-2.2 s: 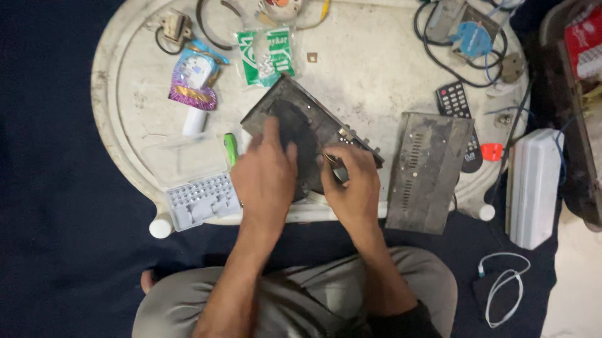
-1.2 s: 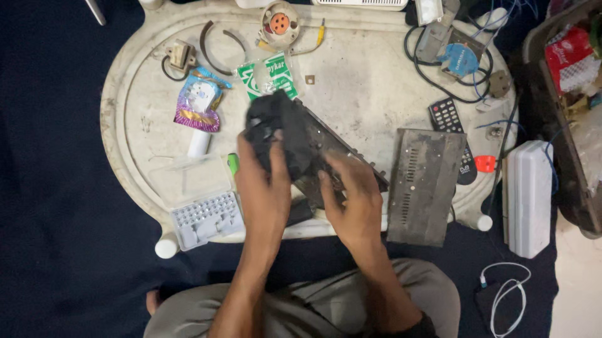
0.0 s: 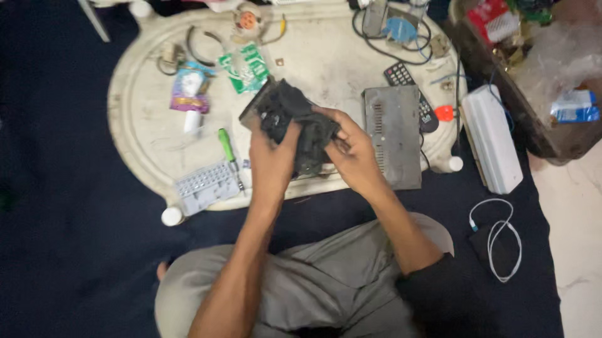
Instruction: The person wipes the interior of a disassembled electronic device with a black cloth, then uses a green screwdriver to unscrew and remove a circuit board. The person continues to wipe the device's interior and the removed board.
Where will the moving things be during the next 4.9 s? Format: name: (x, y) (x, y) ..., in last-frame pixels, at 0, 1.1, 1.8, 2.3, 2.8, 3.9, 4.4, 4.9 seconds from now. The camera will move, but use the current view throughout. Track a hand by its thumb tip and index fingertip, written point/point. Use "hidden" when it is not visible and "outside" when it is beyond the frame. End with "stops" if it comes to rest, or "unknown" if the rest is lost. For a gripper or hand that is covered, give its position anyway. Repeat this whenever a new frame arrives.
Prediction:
black cloth: (296, 124) (286, 122) (300, 124) (280, 123) (262, 119) (352, 131) (354, 124) (390, 116)
open metal device chassis: (282, 108) (312, 130) (316, 130) (312, 127) (307, 126) (296, 120) stops
left hand: (298, 119)/(281, 102) (281, 141)/(265, 107) (315, 136)/(281, 113) (281, 122)/(269, 123) (263, 121)/(252, 112) (336, 138)/(328, 136) (335, 155)/(332, 133) (327, 143)/(327, 124)
right hand: (321, 143)/(318, 109) (333, 162)/(336, 146) (336, 161)/(339, 139) (349, 154)/(349, 134) (336, 155)/(339, 134) (367, 155)/(371, 127) (357, 152)/(368, 128) (390, 145)/(407, 123)

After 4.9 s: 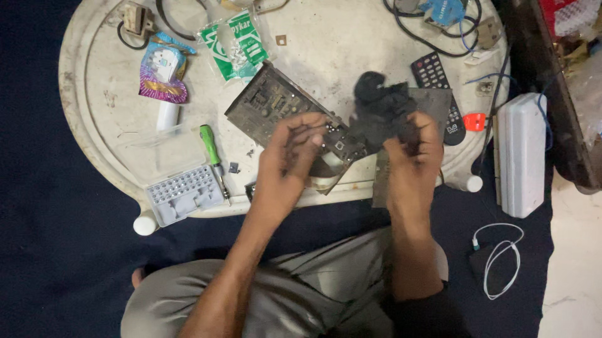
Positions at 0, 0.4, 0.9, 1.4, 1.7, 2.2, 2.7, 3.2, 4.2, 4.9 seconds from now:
black cloth: (382, 111) (405, 108) (418, 113) stops
open metal device chassis: (287, 111) (287, 111) (288, 123) (286, 121) (284, 117) (277, 81) stops
black front panel with green circuit board: (252, 190) (252, 190) (252, 190) (252, 190) (252, 190) (316, 162) (318, 166) (322, 170) (333, 157) (345, 149)
green screwdriver: (214, 157) (214, 157) (214, 157) (214, 157) (214, 157) (214, 157) hidden hidden (291, 134) (320, 158)
left hand: (316, 140)/(317, 120) (290, 132)/(289, 121) (318, 194)/(319, 151) (300, 167)/(282, 138) (308, 151)/(293, 152) (321, 157)/(299, 149) (219, 134)/(204, 116) (223, 148)/(214, 142) (276, 122)/(283, 102) (319, 140)/(322, 118)
right hand: (385, 140)/(402, 117) (396, 135)/(425, 93) (340, 166)/(342, 132) (328, 186)/(339, 121) (317, 199)/(333, 125) (326, 155)/(336, 133) (324, 162)/(347, 132) (328, 158)/(346, 139) (346, 149)/(391, 125) (363, 136)/(394, 99)

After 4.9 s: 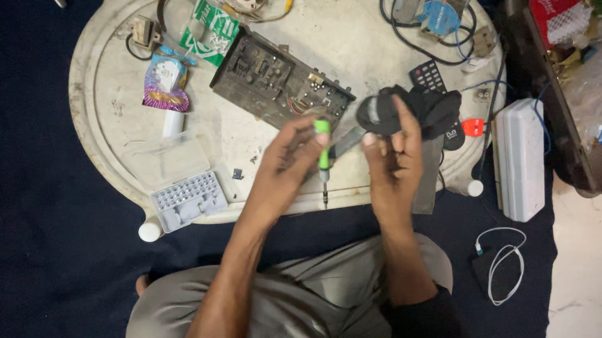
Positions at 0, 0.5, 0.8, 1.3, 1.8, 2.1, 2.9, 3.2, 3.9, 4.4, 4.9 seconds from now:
black front panel with green circuit board: (346, 141) (353, 156) (355, 162) (350, 173) (324, 144) (329, 142) (338, 155) (351, 157) (349, 170) (349, 172) (344, 174)
green screwdriver: (324, 156) (329, 178) (328, 184) (326, 189) (306, 161) (313, 164) (252, 133) (264, 131) (292, 133) (293, 130) (297, 128)
left hand: (322, 140)/(325, 120) (343, 162)/(339, 145) (347, 168)/(340, 148) (345, 174)/(340, 152) (316, 137)/(312, 120) (323, 145)/(318, 127) (225, 113)/(238, 111) (245, 120)/(254, 110) (278, 127)/(276, 110) (280, 124)/(273, 107) (298, 132)/(287, 101)
right hand: (364, 136)/(392, 99) (403, 129)/(407, 113) (383, 127)/(397, 98) (388, 136)/(399, 120) (358, 147)/(360, 126) (339, 157)/(348, 146) (392, 128)/(367, 111) (408, 129)/(378, 107) (397, 126)/(357, 115) (396, 127)/(356, 120) (394, 126)/(357, 123)

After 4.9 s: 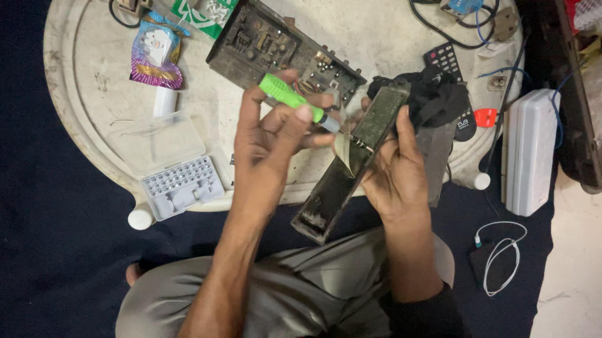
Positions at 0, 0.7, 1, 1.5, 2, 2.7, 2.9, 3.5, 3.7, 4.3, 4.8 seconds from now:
black front panel with green circuit board: (353, 162) (358, 158) (354, 159) (354, 157) (360, 147) (354, 142) (353, 141) (354, 142) (353, 143) (351, 143) (355, 137)
green screwdriver: (307, 110) (332, 113) (323, 107) (317, 103) (317, 103) (312, 105) (311, 105) (319, 114) (321, 119) (320, 139) (312, 135)
left hand: (306, 114)/(294, 75) (347, 140)/(344, 99) (342, 136)/(331, 101) (337, 128)/(328, 95) (335, 127)/(329, 84) (329, 123)/(322, 88) (329, 124)/(323, 88) (334, 131)/(331, 101) (336, 133)/(335, 106) (346, 146)/(328, 123) (342, 145)/(331, 130)
right hand: (409, 110)/(368, 104) (409, 110)/(366, 99) (409, 110)/(369, 96) (410, 107)/(367, 93) (412, 110)/(376, 86) (402, 111)/(370, 83) (401, 113)/(370, 84) (400, 113)/(371, 90) (401, 113)/(371, 89) (391, 117)/(367, 94) (401, 113)/(378, 91)

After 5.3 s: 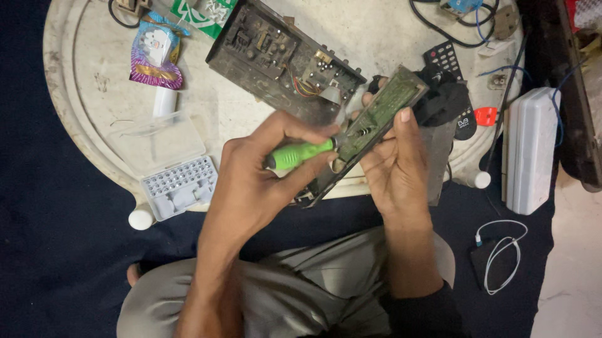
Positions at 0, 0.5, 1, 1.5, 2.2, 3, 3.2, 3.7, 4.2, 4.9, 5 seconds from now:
black front panel with green circuit board: (361, 136) (371, 130) (375, 130) (376, 127) (370, 128) (372, 129) (370, 130) (370, 130) (362, 132) (369, 132) (372, 132)
green screwdriver: (315, 150) (313, 155) (319, 154) (325, 151) (316, 160) (314, 163) (314, 165) (313, 166) (312, 166) (267, 175) (256, 179)
left hand: (328, 156)/(318, 139) (326, 163)/(312, 149) (323, 164)/(315, 142) (325, 161)/(323, 145) (333, 164)/(312, 148) (332, 168)/(310, 153) (332, 167)/(312, 158) (333, 167)/(315, 154) (329, 169)/(313, 153) (287, 174)/(275, 170) (274, 177)/(262, 175)
right hand: (408, 113)/(385, 88) (409, 116)/(394, 84) (415, 114)/(400, 82) (416, 112)/(403, 79) (406, 114)/(392, 84) (401, 115)/(390, 86) (400, 116)/(387, 88) (400, 115)/(383, 86) (395, 115)/(377, 92) (405, 108)/(380, 85) (403, 107)/(379, 88)

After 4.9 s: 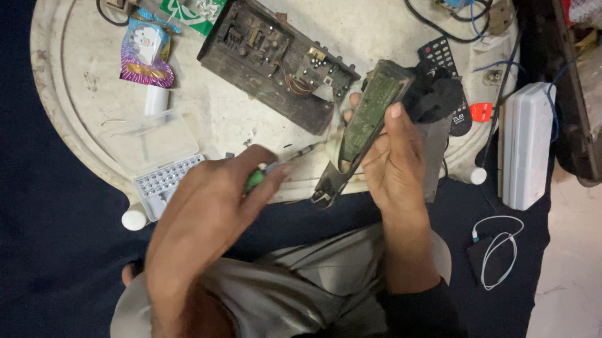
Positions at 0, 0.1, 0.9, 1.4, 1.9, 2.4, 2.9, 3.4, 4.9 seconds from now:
black front panel with green circuit board: (364, 131) (366, 131) (357, 147) (339, 152) (329, 154) (330, 158) (335, 154) (351, 148) (358, 140)
green screwdriver: (261, 175) (249, 179) (256, 166) (266, 153) (211, 198) (210, 202) (295, 158) (301, 178) (324, 170)
left hand: (281, 174)/(268, 170) (268, 177)/(256, 175) (255, 174)/(250, 176) (272, 158)/(269, 142) (282, 156)/(275, 156) (277, 162)/(270, 160) (308, 162)/(310, 131) (314, 183)/(317, 158) (312, 190)/(325, 164)
right hand: (399, 107)/(375, 85) (397, 106)/(374, 87) (373, 108)/(350, 96) (366, 106)/(336, 103) (353, 110)/(327, 108) (349, 112)/(325, 107) (367, 110)/(338, 104) (386, 104)/(354, 93) (393, 103)/(363, 90)

